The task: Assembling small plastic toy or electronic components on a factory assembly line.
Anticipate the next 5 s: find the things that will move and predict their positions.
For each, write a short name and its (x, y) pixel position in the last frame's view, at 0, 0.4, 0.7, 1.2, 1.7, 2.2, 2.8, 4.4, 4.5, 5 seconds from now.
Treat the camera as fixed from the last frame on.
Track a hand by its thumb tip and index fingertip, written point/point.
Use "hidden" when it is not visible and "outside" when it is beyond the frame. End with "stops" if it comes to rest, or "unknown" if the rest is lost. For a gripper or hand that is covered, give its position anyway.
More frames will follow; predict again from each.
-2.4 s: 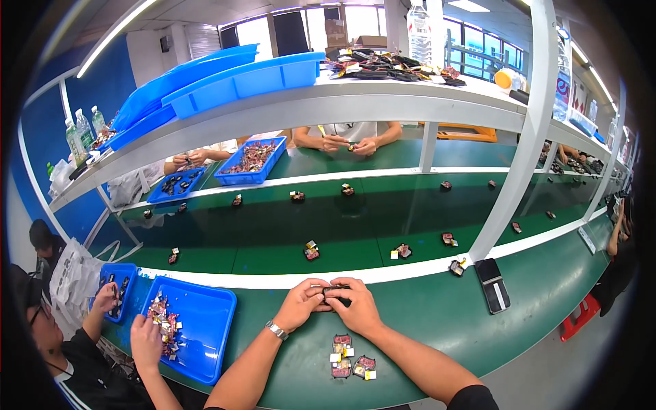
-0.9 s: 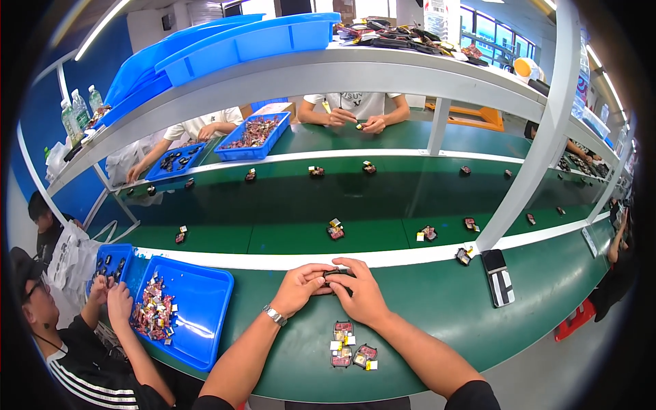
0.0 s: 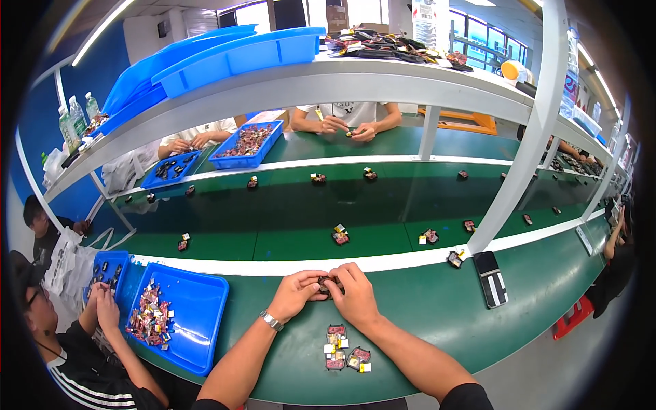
black plastic shell with red circuit board: (328, 284) (335, 281) (338, 282) (340, 278) (334, 244) (379, 246) stops
black plastic shell with red circuit board: (429, 237) (429, 237) (429, 237) (429, 237) (429, 237) hidden hidden (321, 289) (322, 292) (327, 287)
left hand: (318, 284)/(325, 274) (315, 284)/(323, 273) (319, 284)/(325, 272) (313, 280)/(318, 269) (309, 272)/(309, 255) (315, 275)/(318, 263) (311, 273)/(314, 266) (320, 292)/(329, 276) (319, 291)/(331, 275) (318, 287)/(324, 275)
right hand: (329, 284)/(332, 279) (326, 286)/(327, 280) (329, 284)/(332, 280) (323, 290)/(325, 275) (321, 247)/(329, 232) (453, 238)/(455, 235) (450, 227)/(450, 224) (329, 292)/(328, 289) stops

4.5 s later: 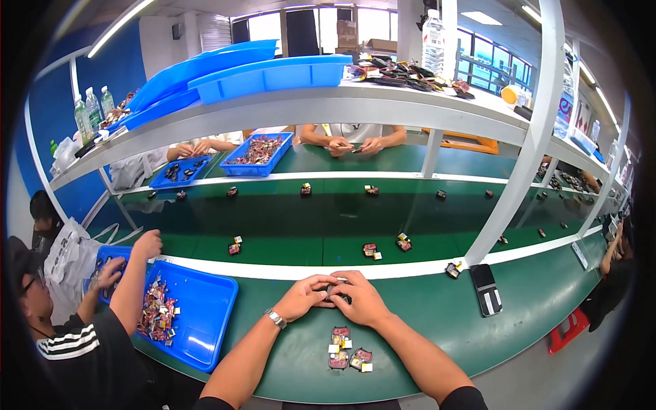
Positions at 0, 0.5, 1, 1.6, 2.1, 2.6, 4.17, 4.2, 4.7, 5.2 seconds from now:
black plastic shell with red circuit board: (331, 292) (335, 288) (333, 288) (332, 285) (330, 286) (331, 287) (323, 279) (323, 276) (364, 246) (364, 246)
black plastic shell with red circuit board: (404, 243) (404, 243) (404, 243) (404, 243) (404, 243) (404, 243) (404, 243) (404, 243) (404, 243) (420, 232)
left hand: (324, 295)/(335, 281) (323, 291)/(329, 280) (321, 289)/(327, 280) (318, 286)/(322, 278) (317, 288)/(318, 278) (320, 288)/(322, 279) (319, 283)/(320, 267) (319, 283)/(319, 265) (317, 284)/(321, 267) (321, 284)/(328, 272)
right hand: (336, 297)/(334, 294) (332, 296)/(331, 291) (329, 296)/(329, 289) (330, 294)/(327, 285) (328, 294)/(326, 286) (328, 294)/(325, 287) (326, 287)/(327, 273) (327, 284)/(328, 270) (426, 229)/(430, 219) (423, 246)/(426, 228)

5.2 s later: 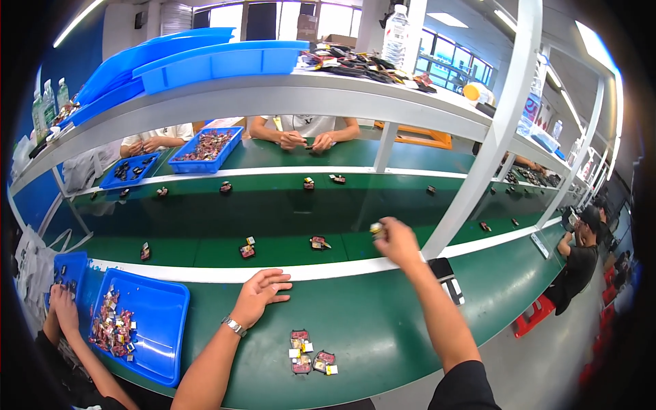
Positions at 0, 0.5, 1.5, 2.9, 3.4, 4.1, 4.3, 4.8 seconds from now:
black plastic shell with red circuit board: (378, 231) (278, 305) (283, 286) (278, 293) stops
left hand: (277, 285)/(282, 272) (270, 288)/(281, 285) (264, 290)/(267, 280) (272, 290)/(278, 282) (272, 291)/(278, 282) (279, 292)/(283, 284) (266, 292)/(270, 284) (268, 292)/(272, 282)
right hand: (379, 241)/(382, 223) (288, 308)/(275, 273) (276, 302)/(273, 294) (281, 299)/(279, 293) (280, 300)/(278, 292) (284, 301)/(280, 291) (276, 300)/(272, 291) (276, 301)/(271, 292)

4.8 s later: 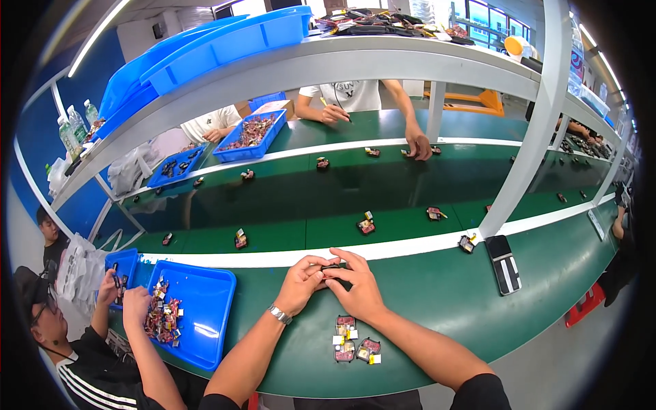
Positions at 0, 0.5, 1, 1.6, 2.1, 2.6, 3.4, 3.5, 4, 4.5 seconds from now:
black plastic shell with red circuit board: (332, 273) (332, 274) (329, 273) (330, 281) (338, 277) (353, 224) (368, 227) stops
black plastic shell with red circuit board: (366, 223) (366, 223) (366, 223) (366, 223) (366, 223) (366, 223) (343, 290) (326, 300) (315, 281) (321, 283)
right hand: (330, 282)/(326, 273) (336, 276)/(334, 269) (337, 276)/(335, 268) (334, 275)/(334, 269) (334, 273)/(333, 264) (356, 218)/(362, 215) (347, 294)/(338, 256) (336, 301)/(322, 261) (341, 281)/(335, 269) (338, 280)/(338, 276)

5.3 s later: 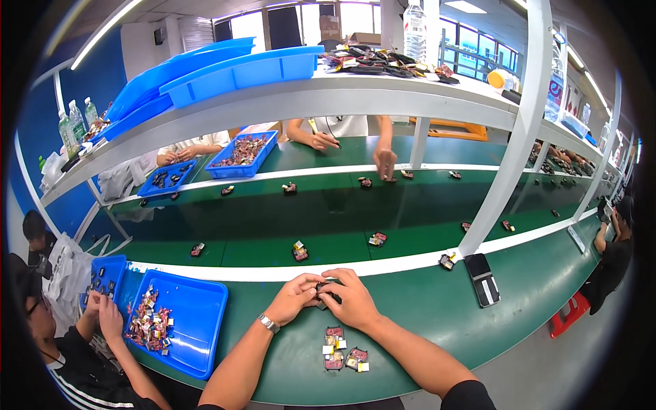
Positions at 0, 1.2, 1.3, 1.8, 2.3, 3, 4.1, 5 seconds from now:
black plastic shell with red circuit board: (327, 290) (327, 286) (327, 285) (330, 284) (322, 285) (320, 289) (304, 250) (306, 249)
black plastic shell with red circuit board: (299, 251) (299, 251) (299, 251) (299, 251) (299, 251) (299, 251) (299, 251) (302, 297)
left hand: (315, 290)/(323, 280) (313, 287)/(315, 279) (312, 287)/(314, 279) (313, 289)/(315, 281) (312, 286)/(315, 277) (313, 287)/(317, 278) (288, 251)/(289, 244) (317, 290)/(325, 278)
right hand: (325, 297)/(325, 291) (323, 295)/(319, 287) (323, 295)/(321, 287) (322, 296)/(318, 288) (323, 293)/(320, 285) (324, 291)/(321, 284) (351, 263)/(366, 248) (324, 294)/(324, 284)

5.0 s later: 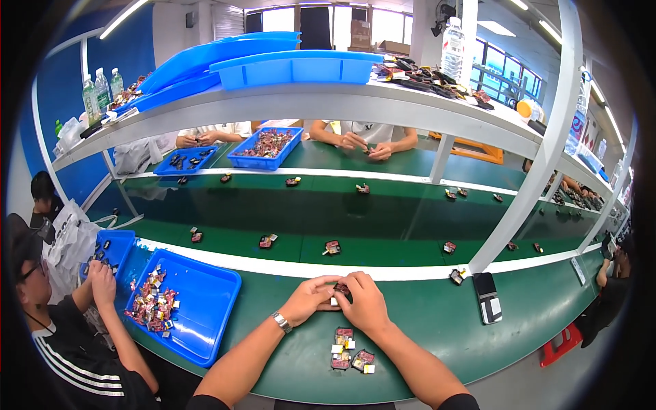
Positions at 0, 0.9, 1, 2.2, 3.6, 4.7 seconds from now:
black plastic shell with red circuit board: (340, 293) (345, 292) (346, 291) (351, 291) (343, 290) (373, 281)
left hand: (333, 290)/(342, 279) (335, 298)/(341, 284) (335, 298)/(342, 284) (330, 293)/(334, 285) (331, 289)/(336, 281) (347, 268)/(347, 262)
right hand: (340, 295)/(342, 285) (343, 297)/(342, 293) (343, 298)/(342, 293) (337, 299)/(334, 292) (340, 293)/(339, 286) (452, 272)/(460, 261)

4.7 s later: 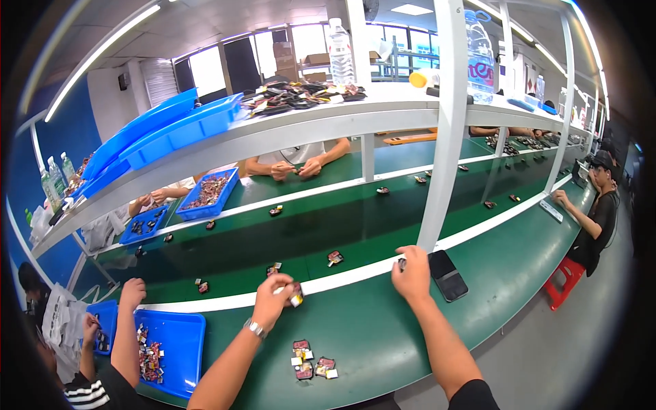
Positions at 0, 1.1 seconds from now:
black plastic shell with yellow-white battery: (402, 264) (392, 242)
right hand: (396, 263)/(400, 250) (294, 302)/(299, 284)

